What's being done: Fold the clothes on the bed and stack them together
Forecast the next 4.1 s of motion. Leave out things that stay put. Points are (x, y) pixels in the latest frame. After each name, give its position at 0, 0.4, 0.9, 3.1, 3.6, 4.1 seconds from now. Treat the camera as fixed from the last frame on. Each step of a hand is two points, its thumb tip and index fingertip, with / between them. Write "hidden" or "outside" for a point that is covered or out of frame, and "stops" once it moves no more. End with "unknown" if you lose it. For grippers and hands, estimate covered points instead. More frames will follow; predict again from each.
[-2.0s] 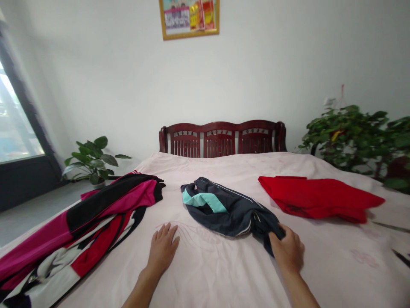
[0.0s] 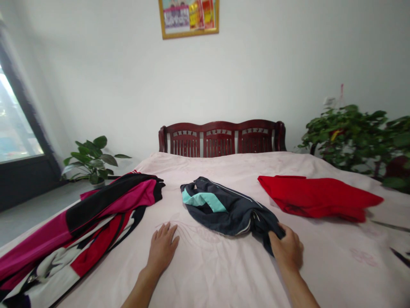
navy track jacket with teal panels: (229, 210) (230, 211) (230, 213) (214, 233) (209, 229) (215, 227)
left hand: (174, 236)/(176, 226) (174, 236)/(176, 226) (184, 240)/(181, 217) (147, 218)/(146, 214) (138, 204)/(140, 197) (148, 203)/(150, 201)
right hand: (274, 230)/(279, 223) (276, 225)/(288, 224) (267, 225)/(262, 212) (251, 220)/(251, 224) (242, 192)/(241, 192) (263, 181)/(260, 179)

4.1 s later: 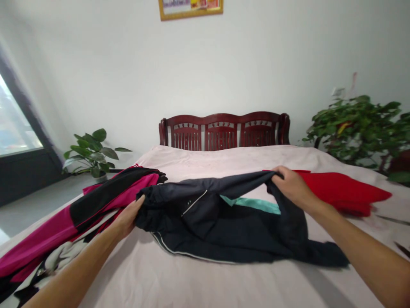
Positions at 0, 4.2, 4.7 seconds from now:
navy track jacket with teal panels: (221, 222) (214, 206) (230, 219)
left hand: (153, 199)/(154, 196) (160, 220)/(160, 207) (149, 231)/(151, 228)
right hand: (271, 177)/(267, 175) (273, 207)/(271, 202) (288, 222)/(294, 225)

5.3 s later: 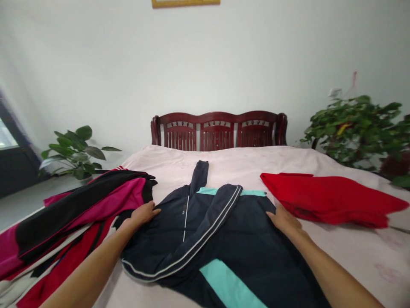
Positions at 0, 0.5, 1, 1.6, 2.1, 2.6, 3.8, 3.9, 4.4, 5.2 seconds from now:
navy track jacket with teal panels: (218, 241) (215, 238) (216, 240) (214, 228) (212, 228) (213, 229) (215, 231) (215, 231) (210, 232) (208, 232)
left hand: (160, 207)/(156, 208) (160, 214)/(162, 204) (167, 246)/(170, 232) (165, 240)/(163, 241) (152, 262)/(158, 244) (152, 267)/(160, 253) (138, 250)/(144, 248) (138, 251)/(143, 251) (135, 250)/(140, 251) (135, 270)/(148, 251)
right hand: (269, 209)/(273, 206) (250, 208)/(251, 200) (264, 266)/(257, 253) (264, 241)/(268, 242) (241, 221)/(233, 211) (217, 196)/(213, 195) (283, 210)/(272, 204) (293, 234)/(278, 228) (306, 271)/(281, 256) (306, 276)/(286, 258)

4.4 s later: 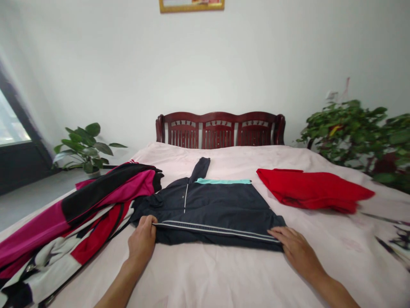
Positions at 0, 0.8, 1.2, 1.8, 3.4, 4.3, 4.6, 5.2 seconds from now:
navy track jacket with teal panels: (211, 212) (210, 212) (214, 218) (216, 219) (219, 218) (214, 212) (215, 212) (219, 217)
left hand: (152, 223)/(155, 225) (153, 238)/(161, 226) (164, 248)/(169, 240) (191, 230)/(188, 233) (185, 244)/(189, 224) (186, 181)/(181, 180) (184, 184)/(181, 184) (190, 184)/(184, 189)
right hand: (286, 241)/(268, 231) (286, 244)/(272, 233) (304, 246)/(291, 236) (298, 234)/(299, 234) (265, 221)/(264, 211) (242, 184)/(234, 177) (243, 181)/(239, 182) (241, 199)/(233, 198)

